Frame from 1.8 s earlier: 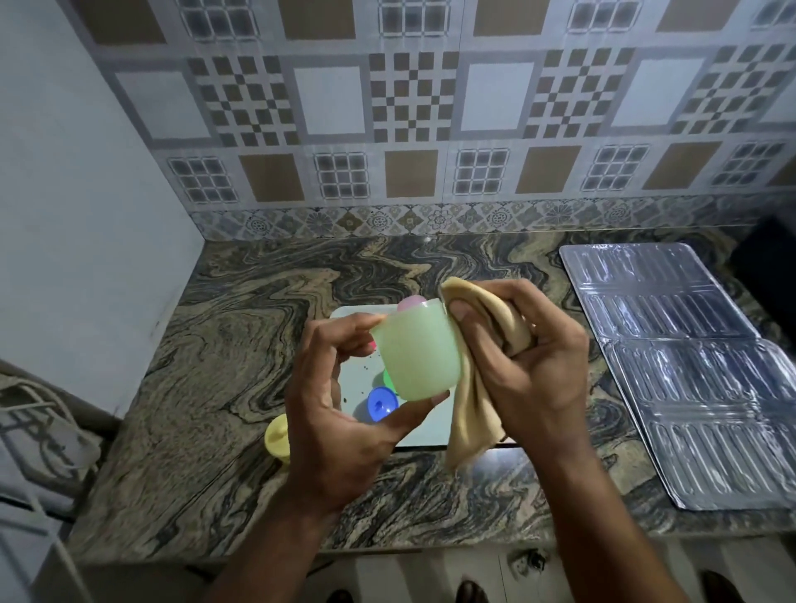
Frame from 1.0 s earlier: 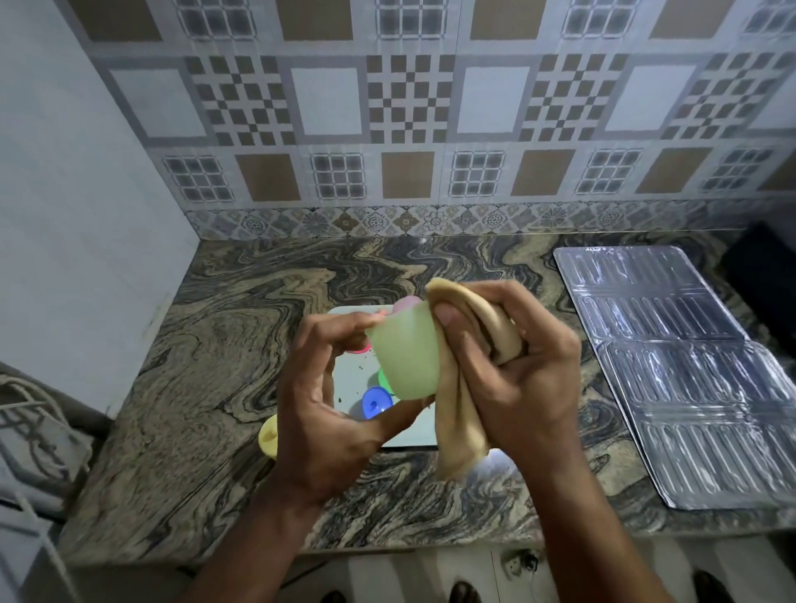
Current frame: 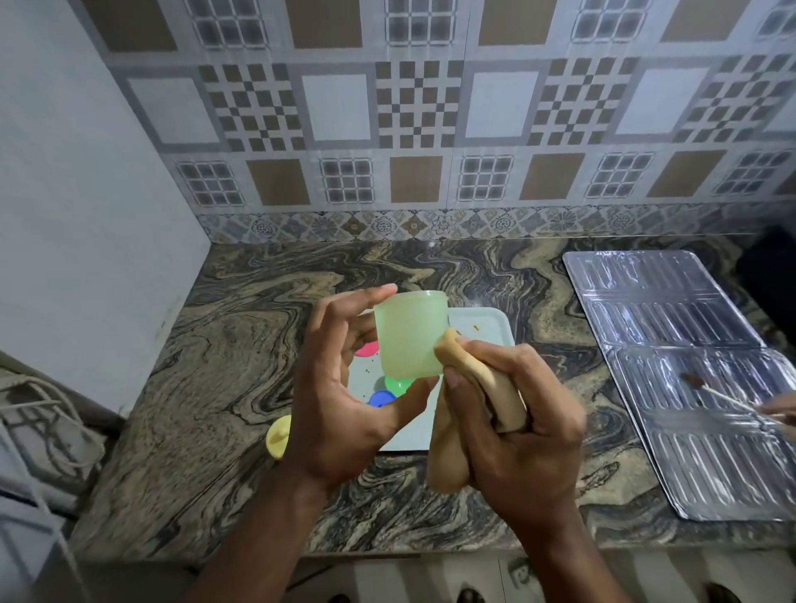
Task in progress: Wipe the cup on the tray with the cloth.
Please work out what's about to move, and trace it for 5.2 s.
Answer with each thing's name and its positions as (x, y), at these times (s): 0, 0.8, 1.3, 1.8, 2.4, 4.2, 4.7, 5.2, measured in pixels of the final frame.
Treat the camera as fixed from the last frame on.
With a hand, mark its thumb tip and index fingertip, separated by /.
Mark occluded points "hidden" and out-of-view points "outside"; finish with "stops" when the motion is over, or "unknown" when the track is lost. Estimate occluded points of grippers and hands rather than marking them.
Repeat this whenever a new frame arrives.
translucent green cup: (412, 333) (350, 316) (402, 388) hidden hidden hidden hidden (362, 405)
tan cloth: (463, 404) (465, 398) (452, 398) (471, 422) (478, 385) (460, 401) (447, 411) (435, 419)
left hand: (435, 372)/(385, 288) (420, 360)/(350, 302) (431, 382)/(385, 313) (402, 377)/(331, 311) (430, 394)/(374, 315) (385, 345)/(419, 324) (355, 338)/(388, 324) (415, 366)/(353, 306)
right hand: (462, 372)/(466, 350) (467, 351)/(479, 342) (441, 350)/(449, 333) (456, 373)/(463, 358) (469, 318)/(471, 302) (454, 341)/(449, 325) unknown

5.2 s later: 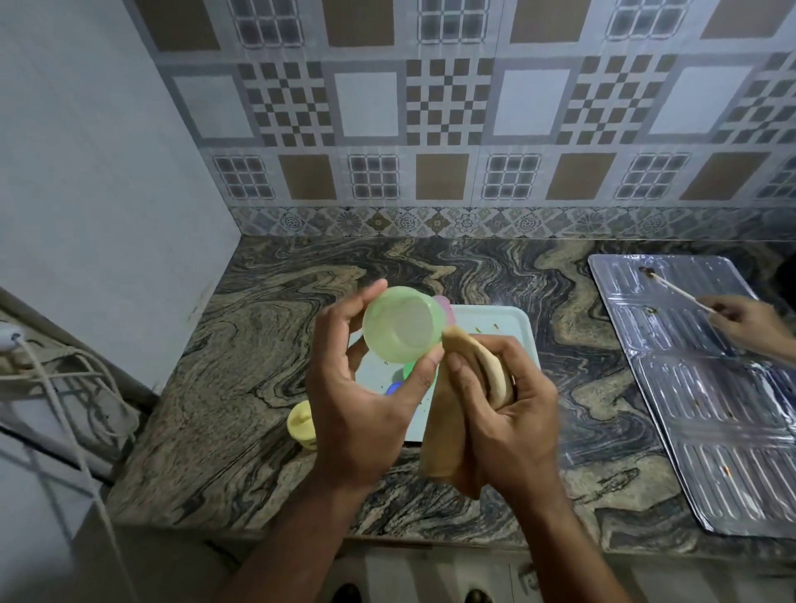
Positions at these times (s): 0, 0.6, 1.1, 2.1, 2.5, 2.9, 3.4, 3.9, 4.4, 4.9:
translucent green cup: (403, 324) (298, 374) (327, 381) stops
green lid: (409, 369) (409, 369) (409, 369) (437, 325) (446, 311) (463, 350) (474, 414) (463, 393) (475, 353) (481, 381)
tan cloth: (453, 404) (458, 416) (485, 416) (535, 432) (492, 400) (479, 392) (491, 384) (498, 410) (489, 387) (501, 396)
left hand: (435, 352)/(378, 292) (328, 390)/(303, 357) (339, 350)/(334, 330) (426, 337)/(423, 330) (423, 344)/(406, 337) (434, 359)/(430, 358) (444, 385)/(438, 381) (440, 361)/(436, 361) (476, 378)/(465, 338) (465, 399)/(473, 372)
right hand: (451, 359)/(453, 348) (457, 371)/(457, 363) (488, 370)/(491, 361) (542, 389)/(544, 382) (512, 356)/(515, 345) (485, 358)/(488, 338) (459, 347)/(461, 333) (477, 362)/(476, 346) (504, 338)/(505, 328) (489, 343)/(492, 331)

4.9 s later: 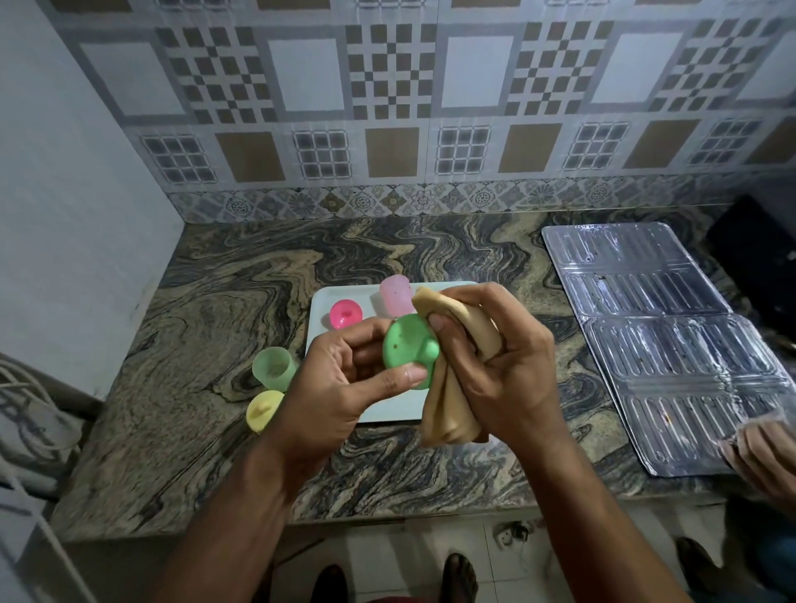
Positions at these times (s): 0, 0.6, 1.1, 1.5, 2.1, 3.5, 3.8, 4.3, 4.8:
green lid: (410, 351) (392, 333) (393, 356) (396, 339) (391, 358) (427, 352) (422, 356) (407, 360) (410, 360)
tan cloth: (451, 368) (438, 366) (450, 378) (444, 365) (482, 361) (450, 382) (445, 389) (450, 388) (440, 385)
left hand: (416, 374)/(423, 346) (403, 345)/(414, 319) (406, 368)/(425, 345) (402, 354)/(418, 334) (396, 359)/(405, 343) (441, 377)/(414, 318) (432, 368)/(409, 341) (408, 358)/(391, 333) (411, 360)/(384, 322)
right hand: (438, 316)/(441, 304) (440, 320)/(442, 306) (426, 335)/(424, 317) (426, 321)/(432, 307) (468, 307)/(472, 302) (457, 337)/(468, 328) (448, 349)/(463, 335) (461, 341)/(472, 334) (445, 332)/(445, 325)

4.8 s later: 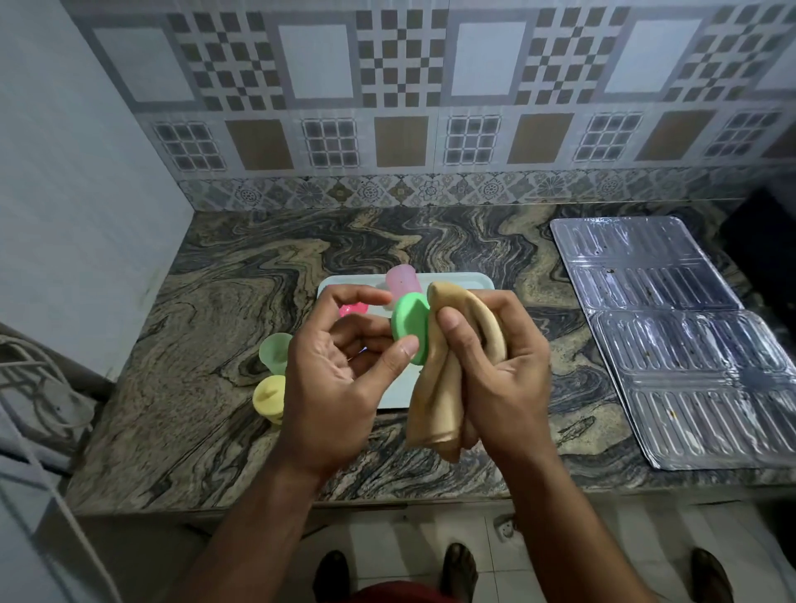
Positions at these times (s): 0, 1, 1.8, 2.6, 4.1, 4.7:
green lid: (412, 327) (397, 330) (277, 343) (282, 347) (273, 348) (273, 348)
translucent blue cup: hidden hidden (479, 371) hidden (530, 326) (461, 314)
tan cloth: (443, 368) (435, 371) (389, 402) (410, 394) (588, 392) (524, 352)
left hand: (415, 342)/(389, 304) (397, 342)/(382, 325) (275, 343)/(262, 340) (282, 348)/(267, 345) (514, 370)/(508, 296) (458, 373)/(418, 291)
right hand: (449, 315)/(450, 308) (424, 334)/(439, 317) (379, 359)/(389, 348) (406, 347)/(415, 340) (592, 363)/(608, 342) (526, 299)/(536, 294)

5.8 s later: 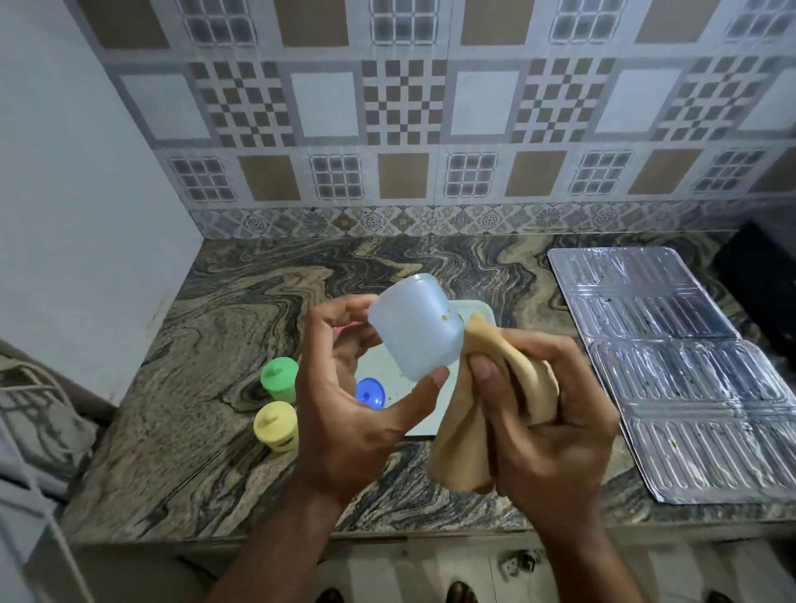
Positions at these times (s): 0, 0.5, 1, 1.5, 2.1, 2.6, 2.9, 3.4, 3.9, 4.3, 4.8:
translucent blue cup: (417, 326) (417, 349) (389, 321) (395, 337) (385, 320) (389, 332) (381, 315) (392, 327) (381, 316) (393, 331) (394, 314)
tan cloth: (473, 398) (467, 375) (447, 395) (443, 364) (448, 381) (450, 357) (438, 377) (444, 356) (436, 378) (443, 358) (444, 373)
left hand: (439, 371)/(373, 305) (441, 388)/(403, 311) (417, 363)/(352, 294) (417, 373)/(370, 307) (410, 360)/(357, 298) (408, 375)/(354, 308) (405, 362)/(351, 298) (413, 368)/(364, 296) (403, 362)/(350, 293) (415, 367)/(360, 299) (412, 361)/(358, 290)
right hand: (485, 363)/(500, 350) (456, 320)/(465, 311) (445, 364)/(460, 343) (437, 309)/(443, 299) (435, 350)/(445, 333) (436, 296)/(443, 287) (443, 342)/(454, 326) (431, 300)/(438, 288) (438, 345)/(448, 329) (436, 306)/(440, 295) (456, 331)/(461, 316)

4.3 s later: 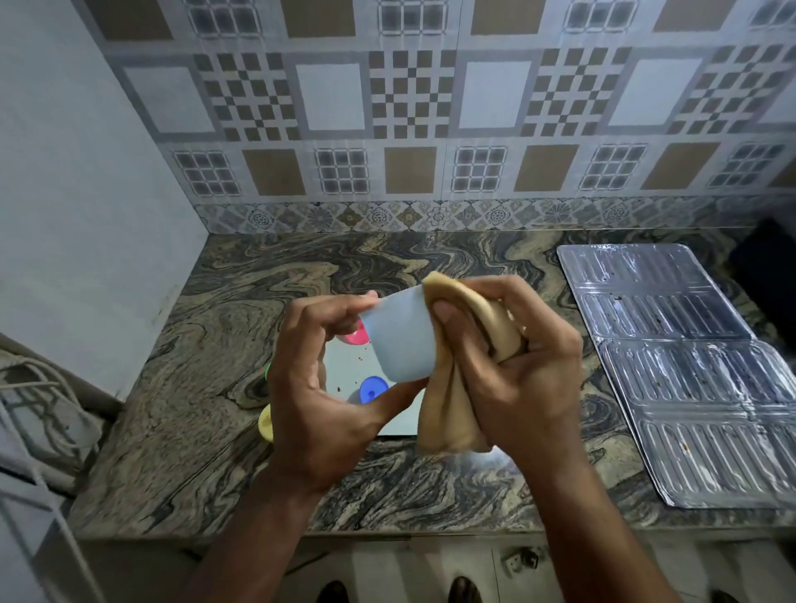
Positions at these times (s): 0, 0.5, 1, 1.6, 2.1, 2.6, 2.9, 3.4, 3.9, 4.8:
translucent blue cup: (400, 334) (401, 317) (408, 331) (409, 338) (401, 339) (399, 340) (392, 339) (364, 338) (289, 324) (297, 335)
tan cloth: (453, 363) (454, 378) (475, 359) (462, 377) (449, 377) (446, 393) (441, 406) (429, 406) (423, 404) (459, 404)
left hand: (423, 371)/(367, 301) (420, 366)/(364, 292) (415, 382)/(365, 309) (429, 376)/(376, 296) (408, 349)/(395, 314) (377, 322)/(426, 322) (364, 333)/(420, 328) (384, 357)/(345, 310) (309, 340)/(283, 312) (349, 419)/(371, 401)
right hand: (445, 309)/(449, 297) (466, 335)/(472, 320) (468, 302)/(474, 293) (453, 325)/(458, 312) (444, 330)/(451, 318) (450, 329)/(444, 322) (442, 340)/(436, 338) (428, 350)/(428, 348) (424, 351)/(426, 351) (462, 352)/(465, 354)

